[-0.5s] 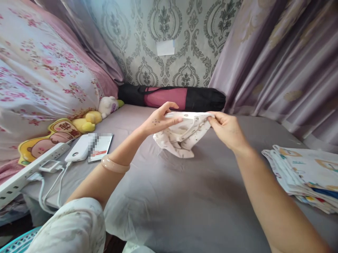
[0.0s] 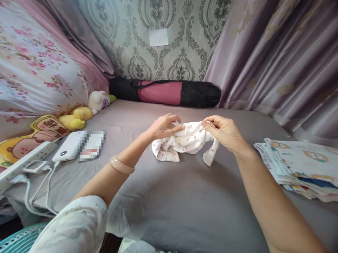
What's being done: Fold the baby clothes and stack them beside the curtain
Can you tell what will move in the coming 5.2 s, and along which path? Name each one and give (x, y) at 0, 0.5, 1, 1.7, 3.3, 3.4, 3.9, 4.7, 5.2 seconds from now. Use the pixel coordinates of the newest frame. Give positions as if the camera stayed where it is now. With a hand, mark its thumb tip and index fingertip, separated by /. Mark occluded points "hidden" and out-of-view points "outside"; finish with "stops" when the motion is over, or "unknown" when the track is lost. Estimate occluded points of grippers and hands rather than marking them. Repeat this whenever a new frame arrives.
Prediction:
white patterned baby shirt: (186, 140) (195, 141) (193, 147) (190, 145) (183, 138) (187, 120) (185, 122) (182, 138) (177, 160)
left hand: (184, 128)/(182, 124) (195, 124)/(193, 125) (201, 128)/(197, 132) (168, 131)/(168, 130) unknown
right hand: (201, 122)/(201, 125) (213, 131)/(213, 132) (198, 131)/(196, 130) (203, 131)/(200, 130) (213, 89)/(209, 95) (214, 88)/(209, 93) (215, 99)/(216, 101) (232, 96)/(227, 99) (197, 133)/(197, 135)

